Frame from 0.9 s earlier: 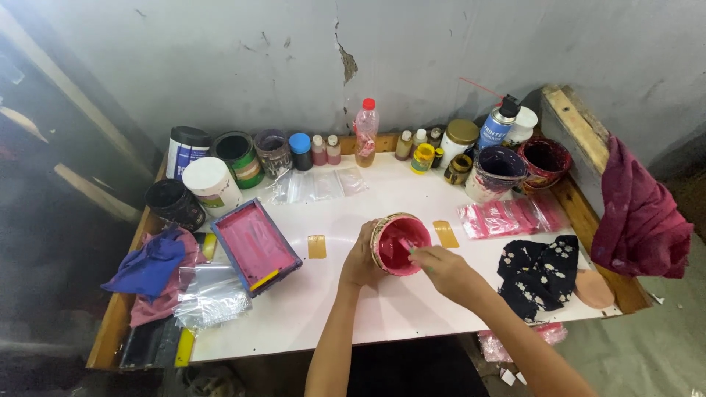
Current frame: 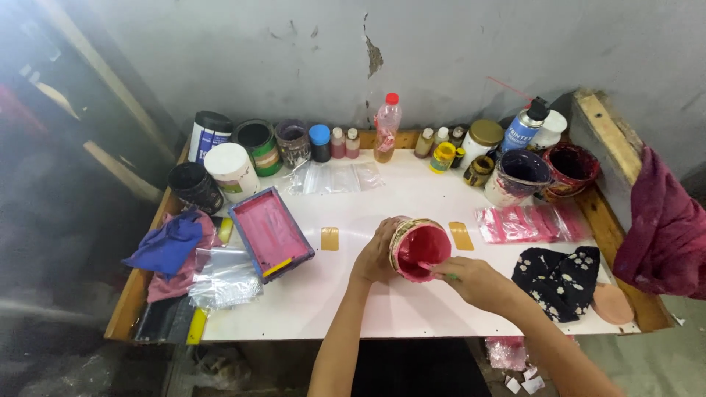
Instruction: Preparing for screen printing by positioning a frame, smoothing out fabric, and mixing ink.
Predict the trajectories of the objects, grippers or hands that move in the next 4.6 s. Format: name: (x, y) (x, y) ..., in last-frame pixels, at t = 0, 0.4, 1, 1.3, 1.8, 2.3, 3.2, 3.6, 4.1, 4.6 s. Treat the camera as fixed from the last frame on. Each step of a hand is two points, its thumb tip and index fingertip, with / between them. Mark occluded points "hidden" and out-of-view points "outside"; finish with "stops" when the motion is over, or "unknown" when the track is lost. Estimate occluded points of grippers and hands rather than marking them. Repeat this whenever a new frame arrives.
tub of pink ink: (419, 249) (412, 237) (403, 227) (400, 225) (401, 225) (406, 230) (413, 243) (416, 247) (419, 251) (416, 244)
green-handled spatula: (432, 269) (434, 254) (443, 243) (449, 239) (451, 237) (438, 247) (430, 253) (435, 253) (443, 268) (439, 260)
left hand: (415, 262)/(400, 221) (413, 258)/(392, 220) (413, 256)/(383, 213) (408, 257)/(378, 214) (408, 257)/(380, 216) (413, 259)/(388, 215) (413, 258)/(391, 219) (418, 263)/(397, 220) (415, 264)/(401, 225) (415, 259)/(394, 223)
right hand: (439, 276)/(431, 272) (451, 253)/(444, 249) (480, 258)/(469, 254) (486, 257)/(473, 251) (487, 263)/(476, 252) (458, 265)/(454, 254) (437, 268)/(429, 261) (443, 266)/(435, 259) (444, 272)/(438, 271) (462, 262)/(454, 261)

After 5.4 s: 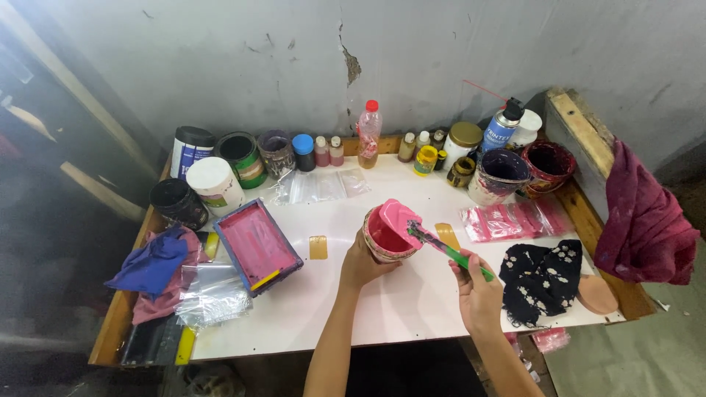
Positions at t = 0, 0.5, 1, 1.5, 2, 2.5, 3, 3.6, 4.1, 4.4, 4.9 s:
tub of pink ink: (392, 233) (391, 232) (392, 234) (402, 246) (402, 246) (403, 252) (405, 249) (405, 251) (393, 236) stops
green-handled spatula: (436, 243) (444, 235) (433, 246) (430, 249) (428, 234) (410, 240) (413, 256) (429, 262) (429, 252) (437, 248) (437, 248)
left hand: (400, 265)/(374, 220) (400, 265)/(376, 221) (399, 266)/(374, 223) (406, 267)/(385, 229) (404, 264)/(386, 227) (408, 275)/(387, 228) (409, 272)/(384, 227) (409, 272)/(387, 227) (402, 262)/(374, 224) stops
right hand: (474, 256)/(463, 253) (483, 258)/(471, 251) (459, 263)/(449, 254) (439, 250)/(434, 251) (433, 232)/(431, 231) (417, 248)/(410, 246) (423, 273)/(411, 269) (432, 259)/(429, 259) (465, 256)/(453, 255) (476, 266)/(466, 259) (468, 274)/(461, 262)

